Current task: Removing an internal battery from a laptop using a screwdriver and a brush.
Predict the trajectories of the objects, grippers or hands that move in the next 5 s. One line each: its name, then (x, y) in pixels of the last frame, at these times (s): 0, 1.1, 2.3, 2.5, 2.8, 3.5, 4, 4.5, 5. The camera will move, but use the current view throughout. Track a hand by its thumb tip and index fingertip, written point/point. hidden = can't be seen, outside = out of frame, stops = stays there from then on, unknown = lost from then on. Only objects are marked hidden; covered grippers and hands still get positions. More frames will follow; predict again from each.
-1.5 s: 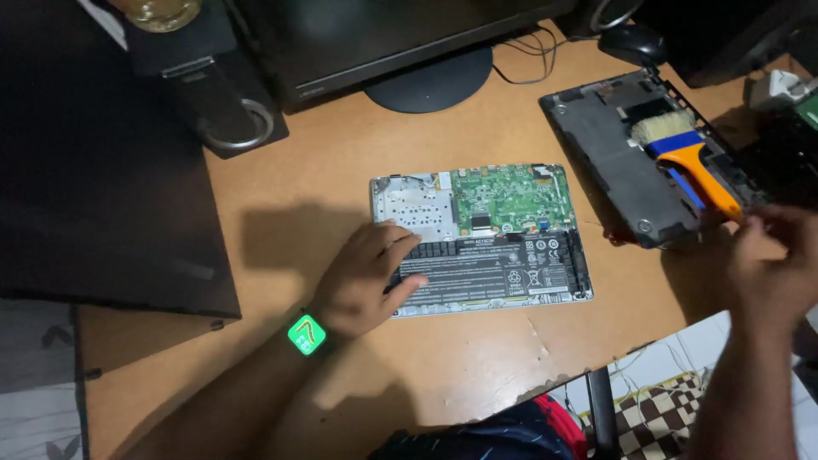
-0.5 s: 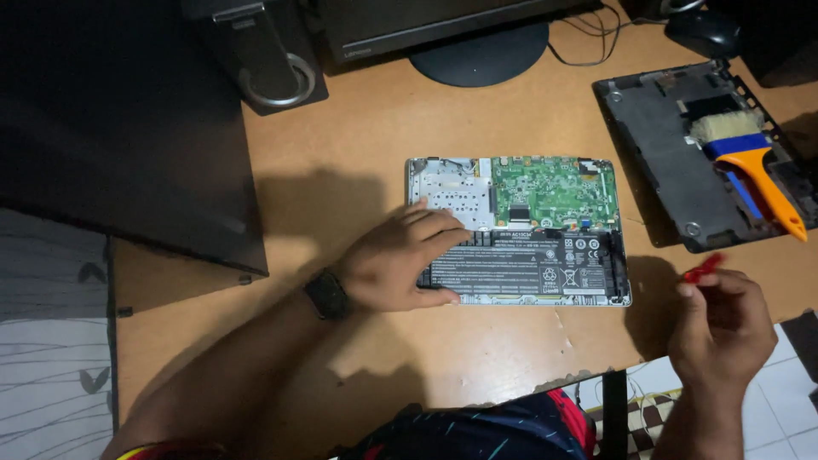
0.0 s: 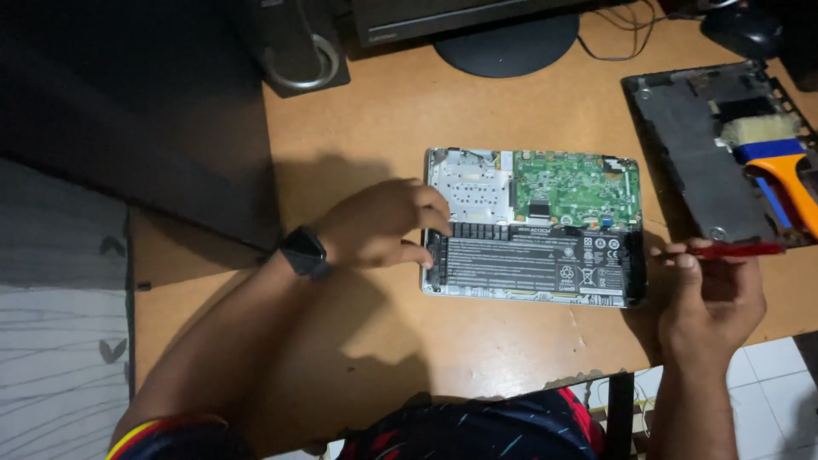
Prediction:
red-handled screwdriver: (722, 252) (708, 252) (706, 264) (703, 268) (699, 268) (494, 214) (448, 185) (454, 194) (445, 205)
left hand: (432, 265)/(450, 234) (438, 211)/(443, 214) (445, 225)/(431, 235) (451, 238)/(440, 245) (445, 239)/(430, 250) (426, 217)/(441, 216) (435, 215)/(438, 220) (440, 209)/(439, 220) (444, 214)/(454, 211)
right hand: (690, 250)/(698, 246) (688, 256)/(709, 260) (684, 261)/(683, 252) (689, 266)/(678, 258) (686, 263)/(675, 258) (489, 229)/(480, 208) (448, 197)/(450, 183) (449, 202)/(450, 188) (443, 211)/(444, 197)

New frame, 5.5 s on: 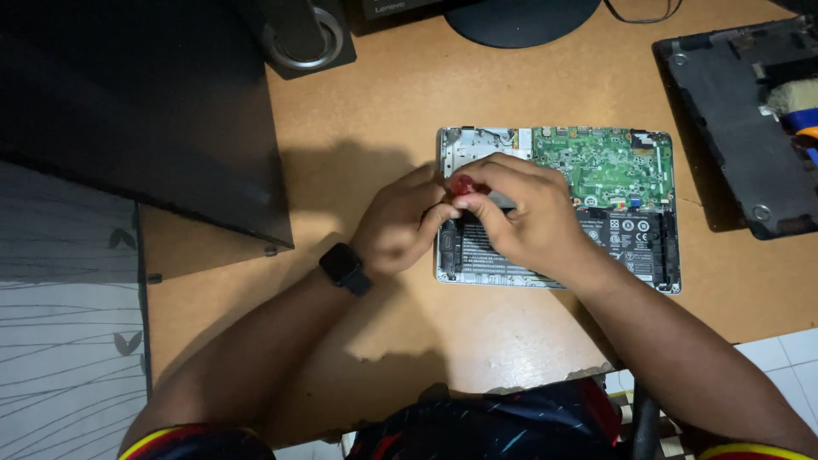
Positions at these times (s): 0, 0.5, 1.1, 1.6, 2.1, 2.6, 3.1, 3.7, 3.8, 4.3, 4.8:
red-handled screwdriver: (461, 188) (467, 184) (463, 185) (459, 186) (463, 182) (467, 178) (470, 175) (458, 176) (457, 176) (469, 176) (499, 161)
left hand: (462, 201)/(453, 214) (462, 197)/(460, 204) (459, 196)/(471, 192) (454, 190)/(474, 169) (465, 195)/(458, 196) (462, 201)/(469, 192) (449, 190)/(455, 201) (453, 198)/(442, 201) (453, 198)/(444, 205) (443, 205)/(440, 199) (420, 179)/(421, 181)
right hand: (450, 193)/(452, 185) (453, 183)/(453, 171) (458, 182)/(441, 188) (469, 173)/(450, 178) (452, 185)/(453, 167) (460, 182)/(452, 171) (463, 183)/(464, 133) (458, 183)/(462, 145) (462, 186)/(462, 154) (468, 181)/(463, 148) (498, 165)/(503, 129)

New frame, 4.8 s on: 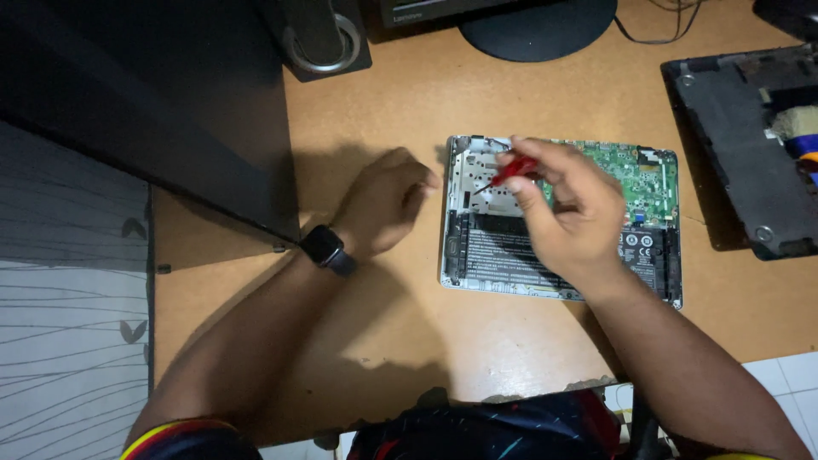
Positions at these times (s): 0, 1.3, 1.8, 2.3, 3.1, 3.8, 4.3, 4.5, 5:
red-handled screwdriver: (509, 172) (539, 182) (479, 244) (475, 249) (474, 247) (474, 248) (474, 271) stops
left hand: (429, 186)/(430, 189) (444, 265)/(453, 239) (446, 274)/(452, 264) (447, 275)/(443, 269) (451, 272)/(442, 269) (451, 275)/(439, 271) (469, 273)/(459, 280) (472, 271)/(451, 269) (467, 268)/(432, 272)
right hand: (508, 176)/(514, 141) (533, 186)/(537, 168) (466, 260)/(472, 240) (462, 265)/(467, 245) (463, 262)/(468, 235) (460, 263)/(466, 239) (463, 284)/(461, 282) (466, 267)/(453, 273) (477, 270)/(460, 282)

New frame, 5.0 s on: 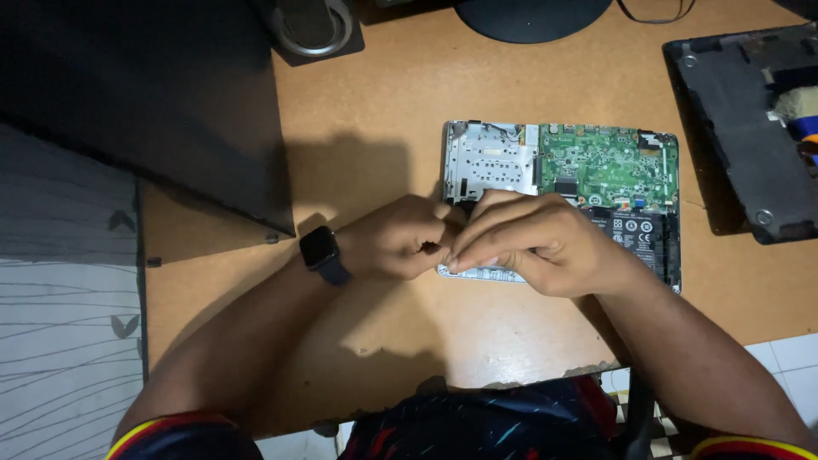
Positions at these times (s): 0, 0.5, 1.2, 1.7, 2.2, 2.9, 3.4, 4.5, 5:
red-handled screwdriver: (470, 255) (468, 256) (473, 257) (475, 246) (471, 248) (473, 263) (488, 268) (504, 262) (495, 259)
left hand: (466, 256)/(430, 260) (473, 264)/(450, 261) (468, 263)/(452, 260) (469, 263)/(461, 254) (468, 271)/(463, 256) (459, 257)/(450, 262) (467, 271)/(460, 264) (498, 260)/(485, 261) (475, 266)/(461, 254)
right hand: (477, 258)/(459, 270) (478, 247)/(470, 250) (461, 273)/(459, 257) (463, 257)/(460, 245) (462, 259)/(464, 250) (468, 284)/(457, 262) (476, 285)/(478, 259) (472, 278)/(498, 243) (482, 263)/(485, 246)

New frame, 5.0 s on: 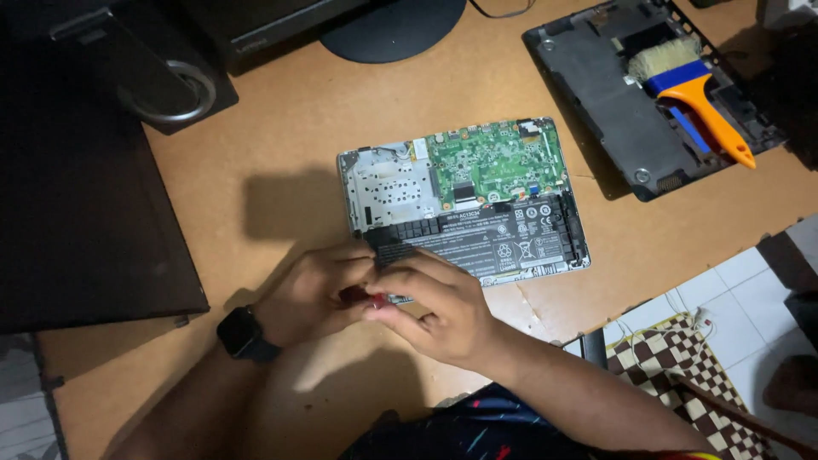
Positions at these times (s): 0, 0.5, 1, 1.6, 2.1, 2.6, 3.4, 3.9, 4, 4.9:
red-handled screwdriver: (378, 302) (372, 298) (363, 274) (370, 272) (385, 268) (378, 272) (378, 277) (386, 278) (396, 269) (533, 191)
left hand: (380, 302)/(365, 294) (374, 299)/(367, 291) (365, 287)/(364, 277) (376, 295)/(375, 283) (372, 298)/(362, 292) (372, 292)/(367, 292) (368, 286)/(376, 286) (375, 284)/(368, 279) (369, 273)/(383, 265) (309, 248)/(330, 252)
right hand: (365, 310)/(366, 292) (368, 305)/(365, 281) (364, 278)/(345, 260) (363, 292)/(359, 249) (385, 283)/(375, 249) (375, 291)/(367, 263) (375, 288)/(360, 264) (382, 288)/(373, 261) (395, 280)/(385, 248) (539, 188)/(546, 167)

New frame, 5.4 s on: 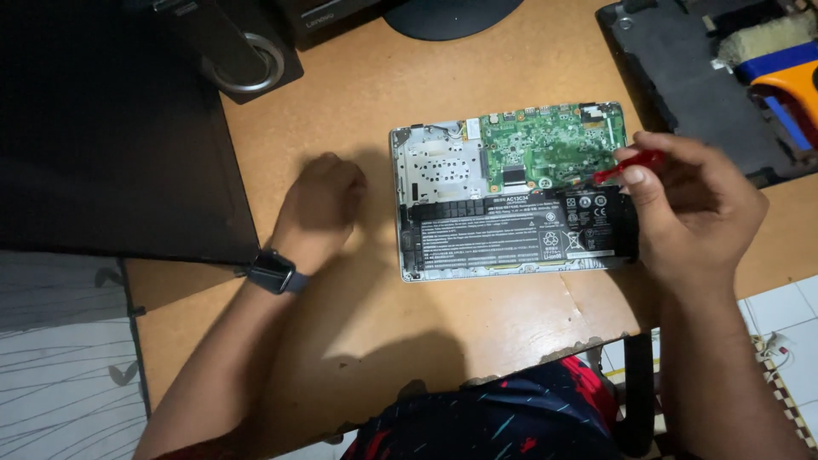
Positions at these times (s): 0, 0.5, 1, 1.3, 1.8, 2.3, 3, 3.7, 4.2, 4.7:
red-handled screwdriver: (619, 169) (660, 188) (699, 252) (711, 250) (732, 255) (732, 230) (694, 202) (685, 198) (650, 194) (643, 213)
left hand: (349, 189)/(357, 198) (351, 177)/(355, 184) (457, 293)/(475, 275) (461, 277)/(501, 264) (452, 279)/(494, 259) (456, 277)/(493, 262) (459, 275)/(491, 261) (453, 274)/(492, 262) (457, 276)/(492, 262) (463, 280)/(493, 261)
right hand: (626, 166)/(645, 143) (663, 184)/(687, 160) (703, 252)/(729, 243) (736, 254)/(762, 252) (746, 259)/(770, 250) (755, 224)/(772, 207) (699, 199)/(706, 168) (689, 197)/(694, 166) (639, 203)/(634, 182) (643, 216)/(641, 215)

